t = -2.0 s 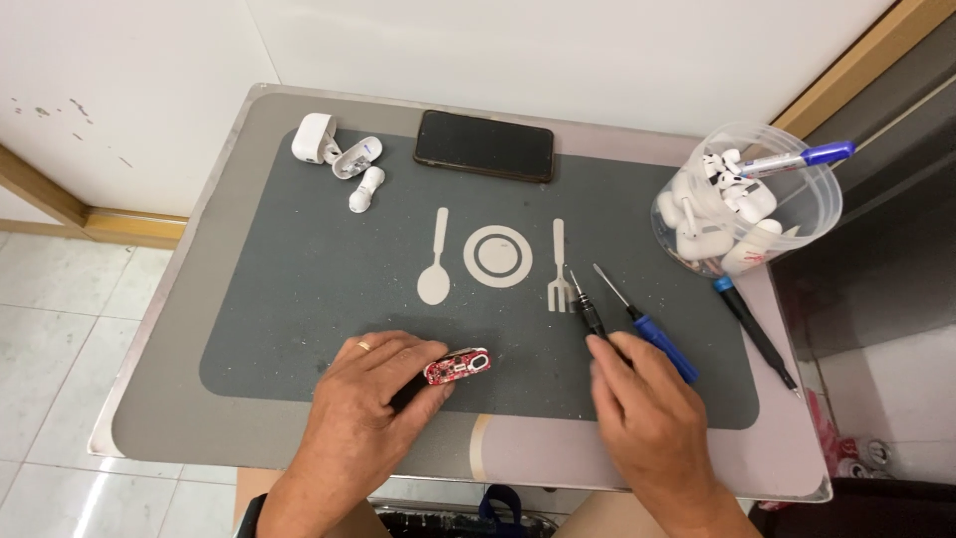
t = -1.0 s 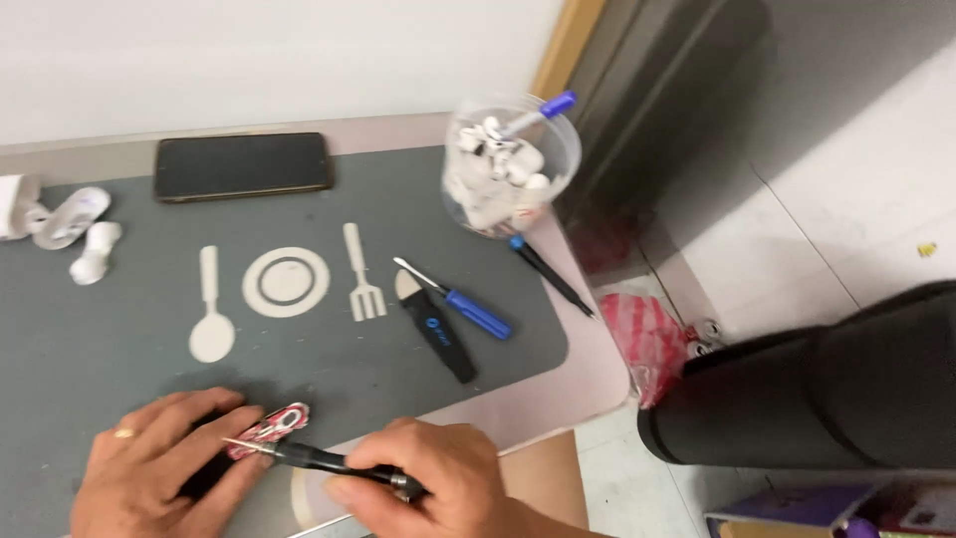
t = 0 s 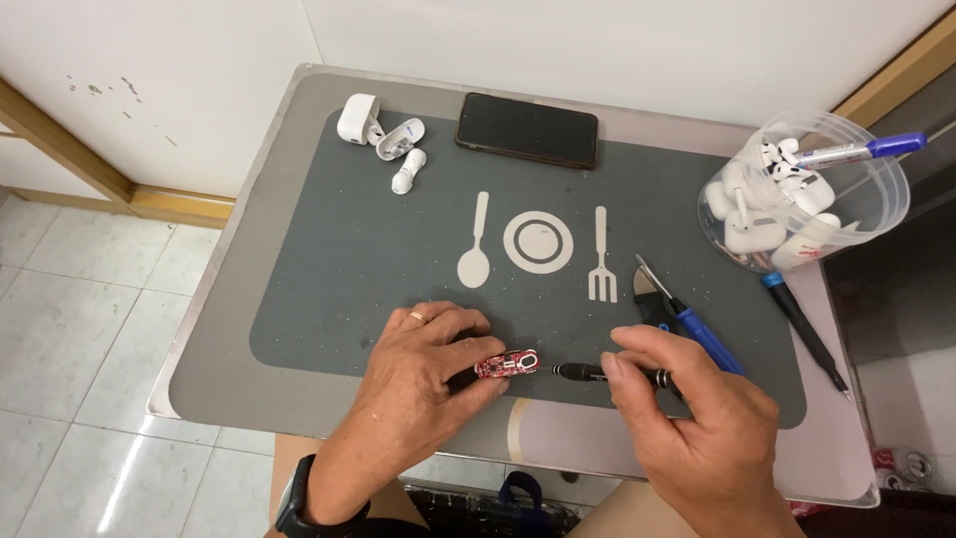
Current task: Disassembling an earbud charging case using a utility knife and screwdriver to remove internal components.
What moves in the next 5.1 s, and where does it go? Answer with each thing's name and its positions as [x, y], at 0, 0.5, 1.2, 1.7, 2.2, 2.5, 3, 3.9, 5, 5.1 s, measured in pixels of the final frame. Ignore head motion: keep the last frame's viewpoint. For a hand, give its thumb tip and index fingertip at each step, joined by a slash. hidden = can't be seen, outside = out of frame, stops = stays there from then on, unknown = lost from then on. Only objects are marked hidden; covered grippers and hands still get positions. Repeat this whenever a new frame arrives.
black precision screwdriver: [600, 374] [599, 376] [581, 373] [566, 369] hidden hidden hidden [585, 346] [559, 359] [556, 360]
right hand: [620, 362]/[625, 336] [613, 363]/[616, 334] [563, 349]/[540, 347] [571, 363]/[538, 314] [562, 372]/[510, 317] [558, 371]/[510, 311] [555, 354]/[512, 294] [555, 318]/[551, 303] [550, 352]/[547, 322] [578, 348]/[527, 303]

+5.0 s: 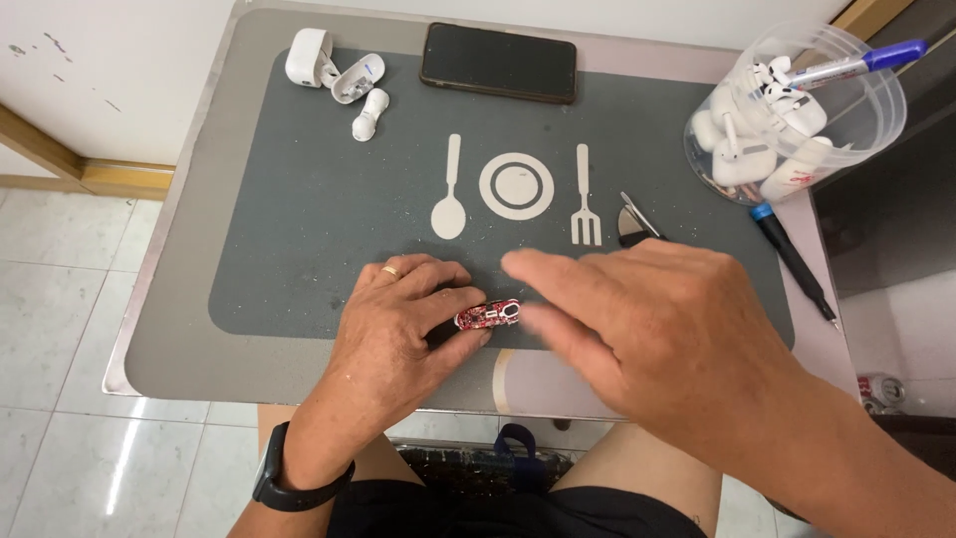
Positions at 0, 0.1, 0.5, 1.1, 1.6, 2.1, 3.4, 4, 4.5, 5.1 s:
red circuit board with battery: [487, 314] [489, 315] [487, 316] [487, 317] [489, 316] [491, 316] [498, 312] [501, 292] [486, 308] [467, 297]
white plastic inner frame: hidden hidden hidden hidden hidden hidden hidden [508, 311] [491, 330] [498, 329]
black precision screwdriver: [537, 311] [534, 312] [549, 311] [538, 315] [550, 314] [604, 316] [806, 327] [558, 313] [554, 309] [549, 311]
left hand: [483, 327]/[484, 302] [483, 329]/[485, 300] [479, 330]/[481, 307] [478, 332]/[484, 308] [484, 330]/[485, 304] [494, 339]/[493, 281] [487, 169]/[452, 202] [489, 310]/[499, 299] [457, 297]/[478, 321] [440, 282]/[457, 319]
right hand: [526, 304]/[521, 271] [558, 298]/[497, 251] [532, 323]/[512, 256] [562, 306]/[509, 267] [573, 301]/[524, 257] [619, 327]/[575, 277] [813, 357]/[770, 314] [523, 330]/[523, 282] [505, 331]/[497, 307] [510, 338]/[507, 300]

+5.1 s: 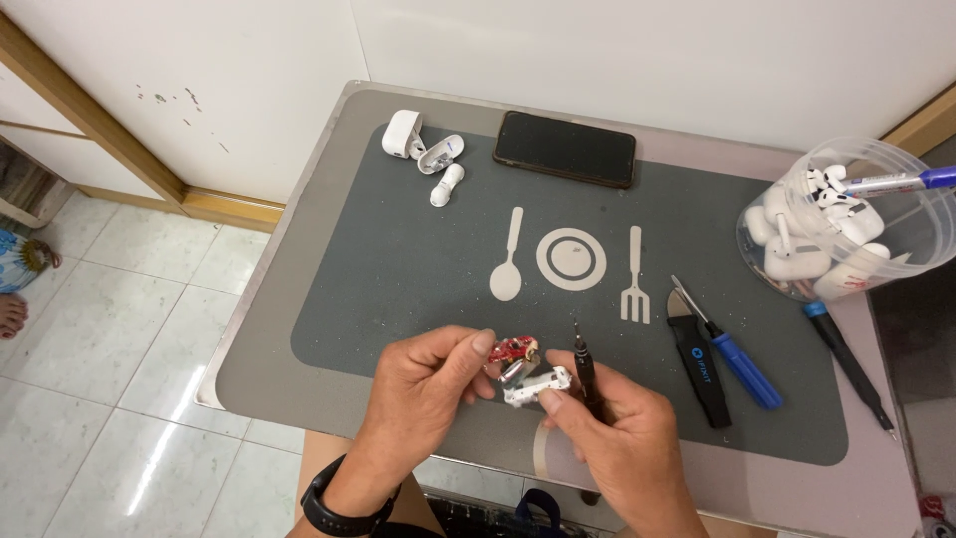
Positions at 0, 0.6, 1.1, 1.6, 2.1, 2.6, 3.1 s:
red circuit board with battery: [512, 354] [464, 315] [459, 319] [457, 321] [457, 322] [471, 331] [504, 349]
white plastic inner frame: [536, 387] [545, 379] [549, 381] [554, 384] [554, 385] [557, 386] [547, 380]
black precision screwdriver: [587, 377] [614, 380] [618, 379] stops
left hand: [490, 337]/[500, 373] [432, 308]/[457, 327] [428, 305]/[464, 314] [424, 309]/[460, 316] [422, 309]/[456, 324] [440, 330]/[451, 328] [482, 361]/[489, 339]
right hand: [548, 397]/[547, 360] [561, 402]/[565, 362] [566, 400]/[572, 360] [570, 404]/[578, 361] [572, 405]/[579, 363] [574, 407]/[578, 367] [571, 381]/[563, 367]

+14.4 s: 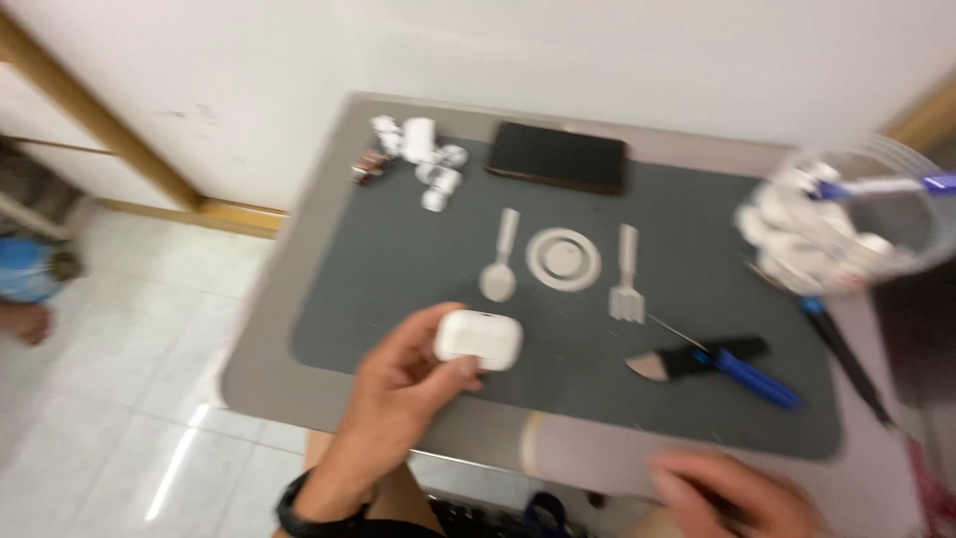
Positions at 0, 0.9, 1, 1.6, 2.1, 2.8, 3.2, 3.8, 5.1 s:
black precision screwdriver: hidden [653, 380] [645, 380] [611, 387] [617, 370] [642, 387] stops
blue-handled screwdriver: [735, 368] [735, 368] [735, 368] [735, 368] [735, 368] [777, 353] [786, 366] stops
black pry knife with metal blade: [696, 359] [696, 359] [696, 359] [696, 359] [696, 359] [696, 359] [696, 359] [696, 359] [536, 430]
white earbud charging case: [478, 341] [580, 388] [574, 382] [554, 381] [446, 352] [466, 353] [486, 386] [484, 397] [478, 374]
left hand: [473, 367]/[463, 314] [535, 368]/[560, 327] [530, 365]/[554, 325] [530, 394]/[526, 349] [439, 320]/[449, 311] [459, 334]/[447, 308] [487, 361]/[482, 330] [459, 346]/[480, 350] [437, 337]/[466, 341]
right hand: [642, 466]/[632, 454] [614, 393]/[600, 404] [606, 386]/[597, 364] [575, 384]/[583, 343] [640, 390]/[629, 372] [785, 384]/[792, 350] [619, 439]/[648, 380] [578, 407]/[580, 361] [527, 439]/[538, 411]

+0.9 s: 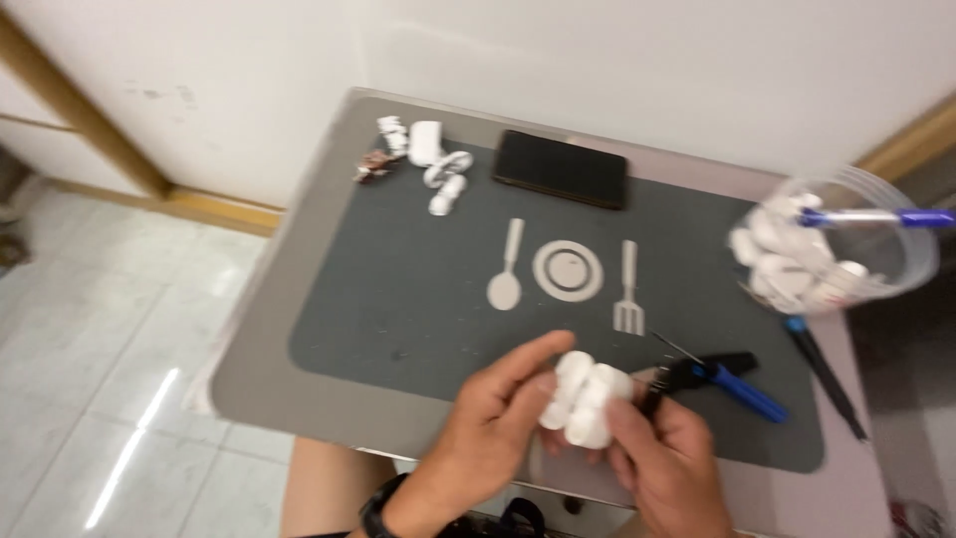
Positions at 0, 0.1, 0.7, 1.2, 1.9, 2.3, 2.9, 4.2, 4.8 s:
black precision screwdriver: [654, 393] [650, 394] [619, 400] [629, 384] [652, 401] stops
blue-handled screwdriver: [729, 383] [729, 383] [729, 383] [729, 383] [767, 371] [775, 383] stops
black pry knife with metal blade: [696, 372] [696, 372] [696, 372] [696, 372] [696, 372] [696, 372] [696, 372] [548, 441] [541, 456]
white earbud charging case: [587, 400] [584, 395] [563, 393] [456, 362] [476, 363] [495, 397] [491, 407] [496, 386] [505, 398]
left hand: [552, 381]/[574, 341] [547, 378]/[568, 339] [541, 406]/[537, 361] [451, 330]/[459, 320] [471, 344]/[457, 317] [496, 372]/[491, 341] [467, 355]/[488, 360] [457, 348]/[483, 352] [495, 363]/[498, 373]
right hand: [616, 405]/[600, 416] [612, 398]/[600, 376] [585, 396]/[590, 356] [650, 403]/[640, 387] [775, 399]/[782, 368] [631, 451]/[662, 395] [591, 419]/[593, 375] [538, 451]/[546, 422] [533, 466]/[550, 516]

